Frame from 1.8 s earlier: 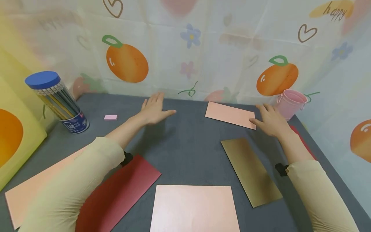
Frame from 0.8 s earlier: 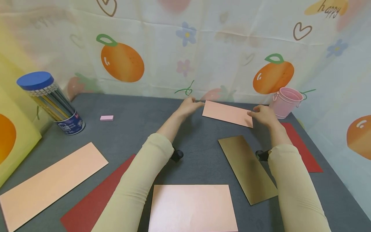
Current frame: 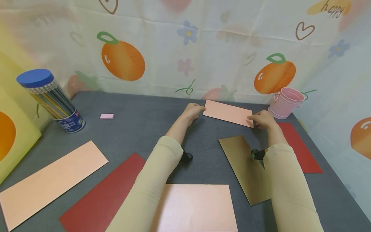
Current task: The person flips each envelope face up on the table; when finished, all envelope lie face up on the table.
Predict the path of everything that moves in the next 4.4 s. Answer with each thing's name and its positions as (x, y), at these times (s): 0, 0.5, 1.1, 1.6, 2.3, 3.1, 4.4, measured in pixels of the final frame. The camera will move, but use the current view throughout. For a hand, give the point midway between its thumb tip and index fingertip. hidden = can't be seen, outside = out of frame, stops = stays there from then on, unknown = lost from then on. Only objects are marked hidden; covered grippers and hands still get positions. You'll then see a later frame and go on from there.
pale pink envelope: (228, 113) (229, 113) (229, 113) (229, 113) (223, 109) (214, 101) (187, 101)
left hand: (200, 108) (201, 110) (203, 111) (202, 111) (195, 107) (182, 102) (157, 100)
right hand: (246, 119) (246, 121) (247, 121) (245, 123) (243, 115) (235, 109) (212, 100)

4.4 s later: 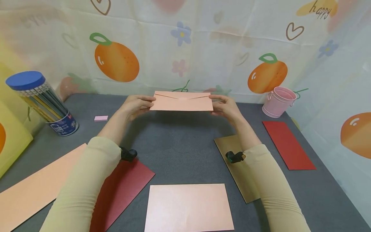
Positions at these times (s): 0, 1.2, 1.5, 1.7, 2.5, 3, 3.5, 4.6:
pale pink envelope: (182, 101) (155, 107) stops
left hand: (151, 101) (127, 109) (126, 111) (126, 111) (126, 110) (126, 110) (129, 103) (91, 133)
right hand: (206, 100) (179, 110) (178, 112) (177, 113) (176, 114) (177, 113) (167, 113) (118, 141)

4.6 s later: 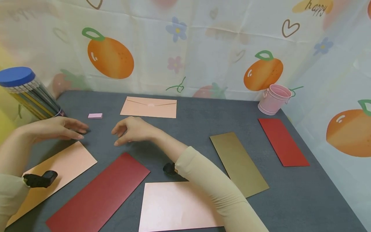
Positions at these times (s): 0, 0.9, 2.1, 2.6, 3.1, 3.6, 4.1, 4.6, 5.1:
pale pink envelope: (49, 180) (49, 180) (56, 178) (57, 179) (66, 170) (85, 155) (107, 141) (134, 123) (150, 110)
left hand: (84, 131) (77, 137) (75, 147) (75, 148) unknown
right hand: (112, 139) (95, 155) (93, 168) (91, 166) (93, 155) (108, 140) (136, 126) (161, 114) (177, 108)

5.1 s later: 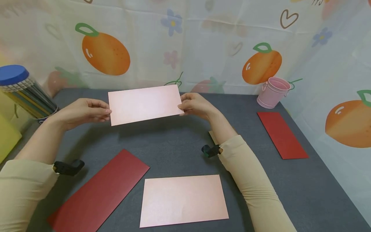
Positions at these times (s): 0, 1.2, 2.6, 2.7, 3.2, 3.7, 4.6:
pale pink envelope: (146, 105) (158, 98) (191, 92) (194, 93) (205, 96) (208, 102) (207, 106)
left hand: (108, 113) (122, 98) (159, 96) (163, 96) (175, 101) (179, 108) (180, 111)
right hand: (174, 104) (187, 96) (214, 96) (217, 97) (227, 99) (229, 104) (229, 108)

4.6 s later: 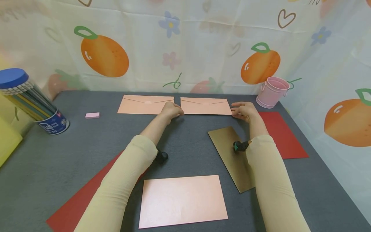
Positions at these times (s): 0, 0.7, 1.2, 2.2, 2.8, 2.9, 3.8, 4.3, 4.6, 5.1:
dark red envelope: (86, 198) (86, 198) (86, 198) (86, 198) (86, 198) (86, 198) (98, 193) (98, 193) (98, 191) (107, 183)
left hand: (179, 112) (178, 110) (170, 111) (136, 138) (124, 152) (124, 154) (122, 159) (121, 159) (120, 157) (126, 146)
right hand: (228, 109) (224, 104) (207, 101) (160, 131) (140, 157) (139, 159) (139, 169) (140, 168) (141, 164) (144, 157)

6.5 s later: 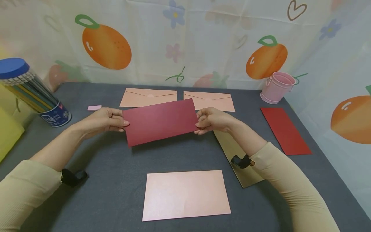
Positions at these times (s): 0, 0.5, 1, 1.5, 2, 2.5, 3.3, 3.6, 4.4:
dark red envelope: (161, 122) (160, 115) (162, 108) (163, 109) (162, 113) (157, 115) (148, 120) (145, 120) (144, 123)
left hand: (125, 124) (123, 115) (123, 111) (124, 109) (126, 112) (122, 106) (115, 116) (113, 117) (115, 121)
right hand: (193, 122) (194, 118) (194, 113) (194, 110) (191, 110) (186, 112) (177, 112) (174, 113) (172, 117)

